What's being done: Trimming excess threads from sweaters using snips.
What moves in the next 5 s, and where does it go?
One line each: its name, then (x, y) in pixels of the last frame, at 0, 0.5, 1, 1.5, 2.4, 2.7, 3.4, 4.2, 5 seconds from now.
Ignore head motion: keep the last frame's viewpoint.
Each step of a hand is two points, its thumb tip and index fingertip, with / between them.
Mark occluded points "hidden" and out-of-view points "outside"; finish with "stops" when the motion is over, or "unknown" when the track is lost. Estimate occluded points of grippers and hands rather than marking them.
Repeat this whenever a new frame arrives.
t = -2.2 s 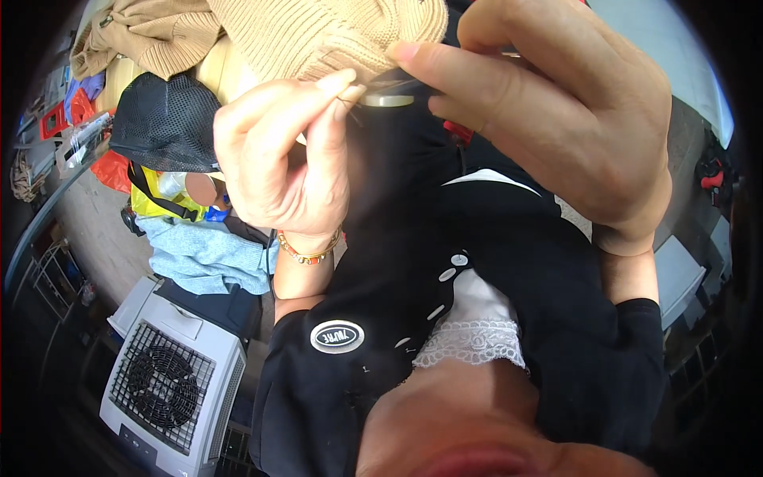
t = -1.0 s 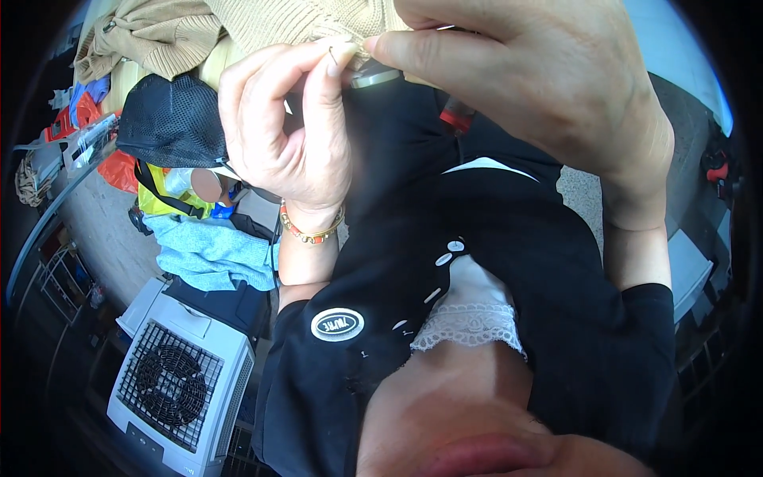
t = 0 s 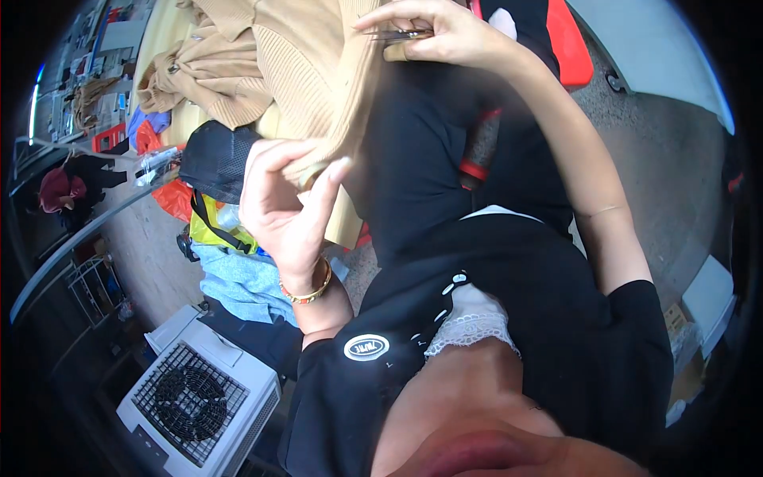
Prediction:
tan knit buttoned sweater: (320, 72) (299, 108) (361, 99) (365, 108) (334, 127) (333, 133) stops
black thread snips: (403, 35) (456, 8) (457, 56) (468, 49) (379, 107) (370, 107) (373, 152) (362, 133) (370, 153)
left hand: (344, 165)/(310, 144) (243, 215)/(231, 190) (312, 165)/(293, 146) (333, 150)/(333, 129) (364, 157)/(348, 156) (379, 167)/(366, 166) (378, 174)/(366, 170) (384, 175)/(366, 168) (360, 165)/(342, 160)
right hand: (392, 53)/(359, 32) (442, 35)/(429, 25) (447, 68)/(441, 64) (452, 65)/(433, 40) (396, 128)/(359, 90) (392, 122)/(349, 92) (394, 145)/(355, 130) (383, 123)/(343, 113) (372, 134)/(372, 123)

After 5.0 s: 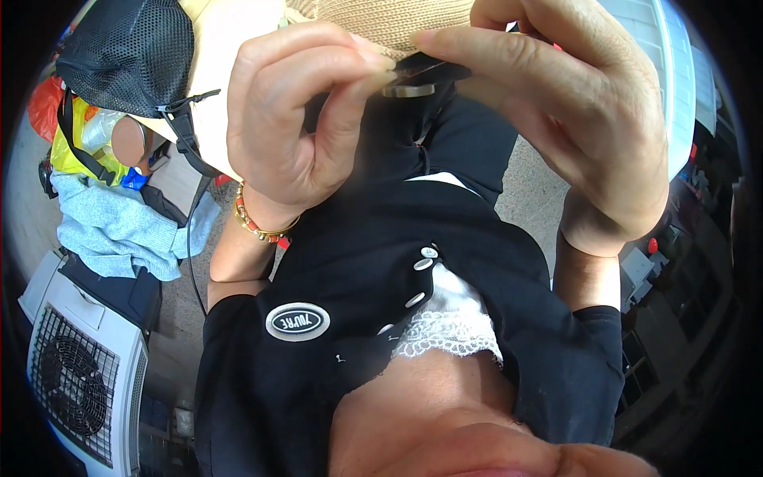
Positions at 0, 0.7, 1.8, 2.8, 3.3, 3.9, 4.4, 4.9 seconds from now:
tan knit buttoned sweater: (364, 17) (382, 15) outside outside outside outside outside outside
black thread snips: (432, 69) (449, 70) (548, 55) (537, 33) (545, 60) (557, 58) (525, 63) (527, 68)
left hand: (379, 77)/(366, 56) (362, 61)/(359, 35) (471, 12)/outside (471, 45)/(496, 40) (471, 74)/(493, 67) (457, 84)/(496, 83) (460, 94)/(501, 88) (455, 92)/(496, 88)
right hand: (450, 46)/(479, 35) (440, 48)/(448, 23) (539, 70)/(549, 31) (531, 58)/(545, 15) (537, 76)/(553, 49) (557, 76)/(569, 59) (542, 86)/(540, 54) (541, 90)/(544, 55)

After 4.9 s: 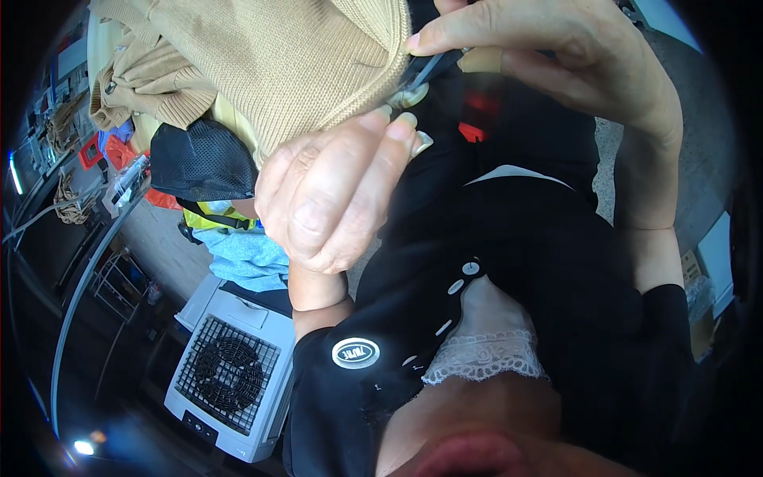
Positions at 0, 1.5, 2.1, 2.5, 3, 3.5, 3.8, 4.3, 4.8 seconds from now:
tan knit buttoned sweater: (312, 62) outside (165, 104) (294, 264) (322, 111) (293, 151) (285, 162) (300, 146) (295, 136)
black thread snips: (439, 62) outside outside (670, 116) outside (398, 75) (374, 107) (380, 91) (400, 78)
left hand: (399, 130)/(405, 123) (311, 174)/(248, 115) (297, 331)/(277, 300) (255, 317)/(252, 296) (324, 184)/(288, 156) (322, 168)/(309, 171) (347, 175)/(340, 171) (341, 162)/(310, 157) (349, 146)/(337, 142)
right hand: (491, 66)/(440, 31) outside outside (638, 191)/(582, 106) (450, 19)/(433, 11) (424, 117)/(361, 44) (399, 127)/(343, 66) (401, 118)/(332, 67) (410, 111)/(348, 55)

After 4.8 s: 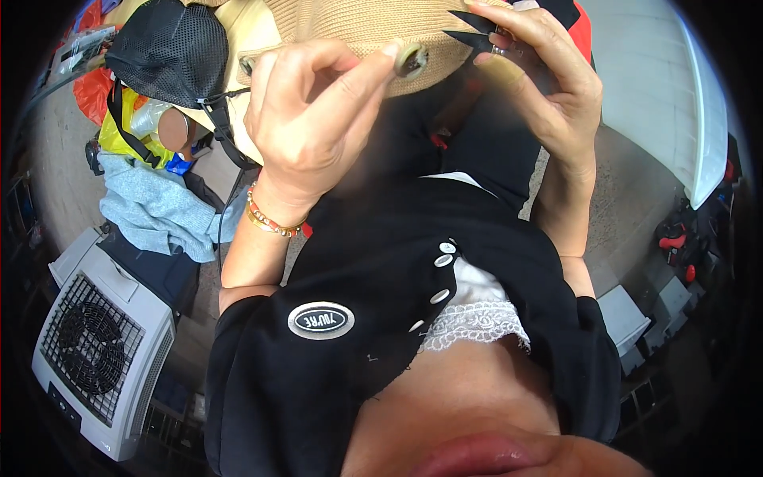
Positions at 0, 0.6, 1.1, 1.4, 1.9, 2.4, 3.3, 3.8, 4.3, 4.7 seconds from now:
tan knit buttoned sweater: (370, 24) (378, 35) (364, 42) (367, 46) (372, 48) (373, 46) (405, 26) (405, 26) outside outside
black thread snips: (491, 37) (435, 107) (451, 64) (447, 74) (450, 79) (434, 87) (549, 53) (556, 64) (561, 70) (530, 72)
left hand: (372, 75)/(390, 55) (361, 89)/(371, 72) (368, 109)/(385, 91) (364, 111)/(379, 91) (375, 114)/(372, 103) (371, 104)/(370, 94) (248, 16)/(233, 16) (470, 36)/(528, 21) (474, 29)/(477, 23) (460, 9)/outside
right hand: (475, 62)/(472, 1) (463, 114)/(431, 66) (475, 88)/(450, 24) (477, 100)/(445, 36) (474, 103)/(454, 37) (479, 96)/(449, 48) (541, 71)/(553, 22) (592, 81)/(609, 55) (544, 81)/(557, 48) (514, 75)/(527, 38)

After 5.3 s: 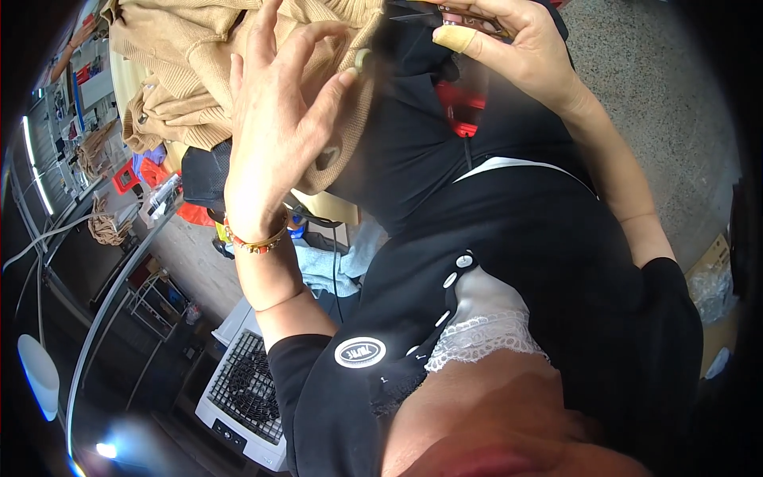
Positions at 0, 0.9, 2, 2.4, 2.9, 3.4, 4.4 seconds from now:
tan knit buttoned sweater: (262, 42) (290, 76) (266, 54) (255, 53) (242, 53) (246, 52) (258, 53)
black thread snips: (439, 17) hidden (406, 47) (392, 46) (383, 50) (383, 47) (423, 39)
left hand: (360, 71)/(352, 36) (470, 158)/(472, 141) (312, 51)/(330, 44) unknown
right hand: (443, 39)/outside outside (407, 70)/(376, 27) (404, 63)/(370, 20) (393, 65)/(361, 25) (393, 60)/(363, 26) (423, 61)/(399, 21)

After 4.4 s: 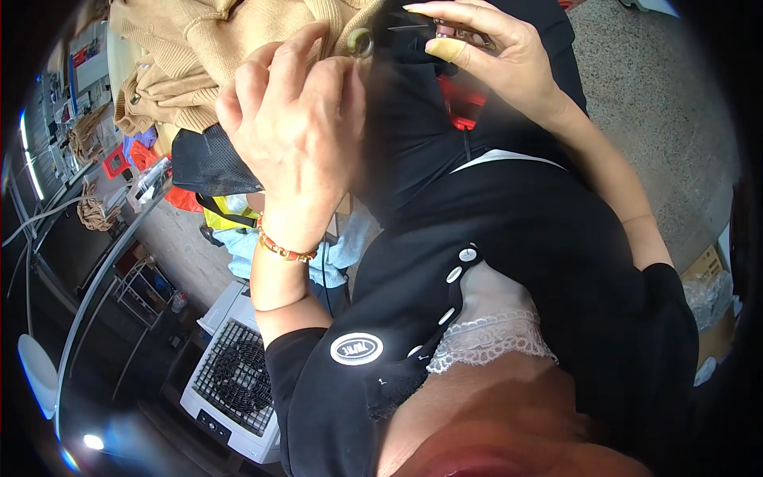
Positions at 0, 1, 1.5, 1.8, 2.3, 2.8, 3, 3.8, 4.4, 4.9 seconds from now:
tan knit buttoned sweater: (262, 30) (232, 20) (226, 32) (232, 30) (244, 20) (242, 23) (242, 22) (235, 27) (234, 23) (260, 13)
black thread snips: (435, 27) outside (408, 12) (411, 18) (412, 1) (410, 5) (409, 10) (410, 26) (411, 20) (413, 19)
left hand: (348, 71)/(344, 60) (309, 22)/(302, 11) (301, 26)/(296, 8) (306, 35)/(297, 16) (322, 38)/(305, 18) (315, 39)/(301, 17) (319, 39)/(309, 16) (304, 38)/(287, 17) (315, 35)/(299, 18) (330, 37)/(304, 25)
right hand: (433, 50)/(411, 8) (414, 19)/outside (422, 31)/outside (426, 35)/outside (429, 25)/outside (424, 27)/outside (427, 31)/outside (428, 46)/(379, 4) (432, 38)/(388, 6) (430, 40)/outside

